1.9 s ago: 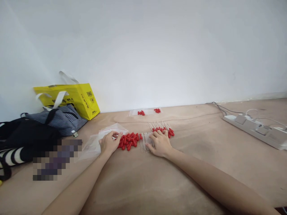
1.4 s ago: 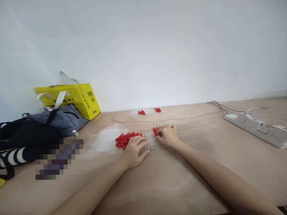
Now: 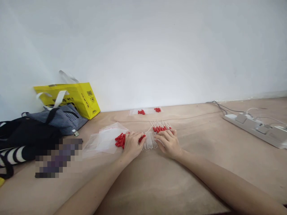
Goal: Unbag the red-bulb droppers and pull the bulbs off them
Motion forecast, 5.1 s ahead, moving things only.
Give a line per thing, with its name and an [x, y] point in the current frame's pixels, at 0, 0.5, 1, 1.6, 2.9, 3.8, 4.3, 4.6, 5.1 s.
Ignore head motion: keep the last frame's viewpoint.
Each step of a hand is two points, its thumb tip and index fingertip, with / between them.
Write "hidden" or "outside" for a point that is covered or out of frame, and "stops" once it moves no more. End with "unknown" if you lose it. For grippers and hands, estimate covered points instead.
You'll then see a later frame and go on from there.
red dropper bulb: [142, 139] [144, 148] [145, 150] [114, 135] [117, 138] [114, 140] stops
clear glass dropper tube: [149, 131] [150, 146] [150, 150] [154, 133] hidden hidden hidden hidden hidden
red dropper bulb: hidden hidden hidden hidden [163, 129] [156, 144] [155, 146] [155, 146] [170, 128]
clear glass dropper tube: hidden hidden hidden hidden hidden [150, 145] [150, 147] [150, 147] [143, 135]
left hand: [146, 138]/[145, 140] [145, 148]/[145, 148] [143, 150]/[144, 151] [115, 137]/[116, 132] [127, 140]/[127, 138] [150, 143]/[149, 145] [149, 144]/[148, 148] [149, 145]/[148, 148] [143, 138]/[145, 138]
right hand: [156, 140]/[154, 138] [152, 146]/[149, 148] [152, 149]/[151, 151] [158, 139]/[152, 134] [164, 130]/[162, 130] [155, 145]/[154, 143] [157, 145]/[158, 148] [158, 146]/[158, 149] [169, 130]/[168, 132]

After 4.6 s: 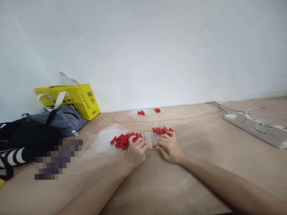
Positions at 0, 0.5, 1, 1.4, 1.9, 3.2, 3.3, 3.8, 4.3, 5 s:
red dropper bulb: [154, 146] [170, 129] [173, 130] hidden hidden hidden hidden hidden hidden hidden
clear glass dropper tube: [150, 148] [143, 136] [143, 137] [143, 137] hidden hidden hidden hidden hidden hidden
red dropper bulb: hidden hidden hidden hidden [172, 128] [152, 143] [152, 143] [172, 126] [171, 130] hidden
clear glass dropper tube: hidden hidden hidden hidden hidden [147, 144] [147, 144] [138, 134] [143, 134] hidden
left hand: [149, 145]/[148, 149] [142, 138]/[144, 139] unknown
right hand: [158, 146]/[157, 149] [169, 131]/[168, 132] [174, 129]/[176, 131] [174, 127]/[173, 132] [173, 127]/[172, 130] [155, 144]/[154, 146] [157, 142]/[156, 143] [170, 127]/[173, 128] [170, 129]/[172, 132] [167, 131]/[170, 133]

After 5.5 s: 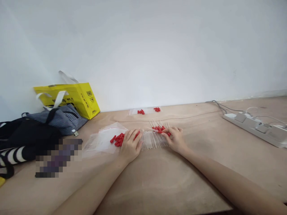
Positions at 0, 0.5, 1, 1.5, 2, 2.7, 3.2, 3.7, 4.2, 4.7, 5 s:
red dropper bulb: [167, 134] [153, 142] [153, 144] [168, 128] [170, 129] hidden hidden hidden hidden hidden hidden
clear glass dropper tube: [158, 131] [148, 142] [148, 145] [140, 136] [141, 135] hidden hidden hidden hidden hidden hidden
red dropper bulb: hidden hidden hidden hidden hidden hidden [168, 126] [161, 144] [146, 142] [147, 146] [147, 147]
clear glass dropper tube: hidden hidden hidden hidden hidden hidden hidden [161, 136] [154, 140] [152, 146] [152, 147]
left hand: [142, 141]/[144, 133] [146, 143]/[149, 142] [143, 144]/[148, 145] [139, 136]/[141, 137] [142, 134]/[142, 136] [141, 144]/[143, 142] [142, 144]/[143, 144] [146, 145]/[148, 137] [145, 143]/[146, 142] [146, 145]/[146, 147] [144, 146]/[146, 149]
right hand: [163, 133]/[163, 134] [154, 144]/[151, 141] [156, 144]/[153, 145] [166, 130]/[168, 128] [166, 130]/[171, 131] [169, 125]/[173, 129] [167, 120]/[169, 124] [160, 136]/[160, 137] [155, 141]/[156, 140] [155, 146]/[154, 147] [155, 147]/[155, 148]

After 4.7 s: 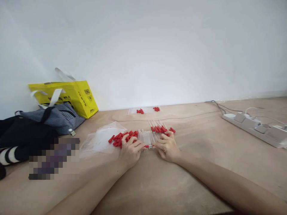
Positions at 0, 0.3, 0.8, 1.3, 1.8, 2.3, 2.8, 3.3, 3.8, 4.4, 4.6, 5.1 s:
red dropper bulb: [147, 146] [146, 147] [136, 144] [112, 137] [113, 138] hidden hidden hidden hidden hidden hidden hidden
clear glass dropper tube: [151, 146] [151, 147] [159, 141] [152, 136] hidden hidden hidden hidden hidden hidden hidden hidden
red dropper bulb: hidden hidden hidden hidden hidden hidden [163, 128] [161, 136] [154, 145] [153, 147] [154, 146] [173, 126]
clear glass dropper tube: hidden hidden hidden hidden hidden hidden hidden [153, 137] [150, 145] [149, 147] [150, 147] [141, 131]
left hand: [145, 146]/[145, 148] [144, 146]/[145, 149] [136, 143]/[138, 145] [117, 135]/[112, 136] [109, 131]/[110, 128] [137, 146]/[142, 137] [137, 146]/[141, 138] [142, 146]/[144, 135] [149, 145]/[150, 146] [146, 145]/[149, 148] [146, 145]/[148, 147] [140, 133]/[141, 132]
right hand: [154, 146]/[153, 148] [154, 147]/[154, 148] [161, 141]/[158, 142] [154, 135]/[153, 137] [149, 138]/[152, 137] [162, 126]/[166, 129] [163, 128]/[166, 130] [161, 137]/[162, 137] [153, 147]/[152, 144] [155, 147]/[156, 149] [157, 146]/[156, 148] [171, 126]/[174, 126]

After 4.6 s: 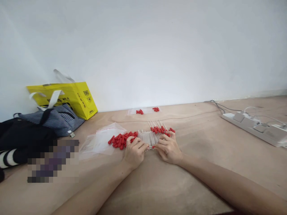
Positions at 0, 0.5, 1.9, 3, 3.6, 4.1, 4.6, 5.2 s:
red dropper bulb: [154, 147] [173, 126] hidden hidden hidden hidden hidden hidden
clear glass dropper tube: [149, 148] [140, 132] hidden hidden hidden hidden hidden hidden
red dropper bulb: hidden hidden [170, 127] [152, 142] [151, 144] [152, 145] [168, 128] hidden
clear glass dropper tube: hidden hidden [165, 122] [148, 143] [147, 145] [148, 146] [139, 134] [143, 134]
left hand: [145, 145]/[148, 148] [140, 133]/[141, 133] [139, 144]/[141, 144] [145, 143]/[148, 142] [143, 144]/[147, 146] [145, 144]/[148, 146] [138, 135]/[139, 137] [142, 133]/[142, 134]
right hand: [157, 147]/[156, 149] [170, 126]/[173, 126] [172, 129]/[173, 132] [153, 142]/[152, 142] [156, 143]/[154, 145] [157, 146]/[155, 148] [168, 129]/[169, 129] [163, 125]/[166, 129]

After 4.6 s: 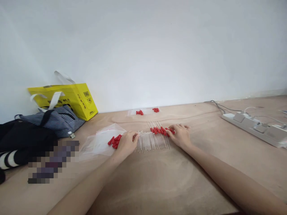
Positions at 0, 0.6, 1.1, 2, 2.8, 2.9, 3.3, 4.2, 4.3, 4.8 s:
red dropper bulb: hidden hidden hidden [151, 145] [151, 147] [151, 147] [153, 148] [166, 128] [168, 129] hidden
clear glass dropper tube: hidden hidden hidden [147, 146] [148, 148] [148, 148] [149, 148] [141, 132] [141, 135] [139, 141]
left hand: [138, 135]/[139, 138] [141, 134]/[142, 135] [141, 144]/[141, 144] [145, 144]/[147, 145] [144, 145]/[146, 147] [144, 145]/[146, 147] [145, 146]/[147, 148] [140, 134]/[141, 133] [141, 135]/[140, 133] [140, 143]/[140, 138]
right hand: [167, 129]/[169, 130] [163, 126]/[166, 129] [162, 122]/[163, 125] [150, 145]/[151, 145] [154, 147]/[156, 150] [154, 147]/[156, 150] [156, 148]/[155, 150] [165, 127]/[169, 129] [162, 130]/[166, 130] [162, 127]/[165, 131]

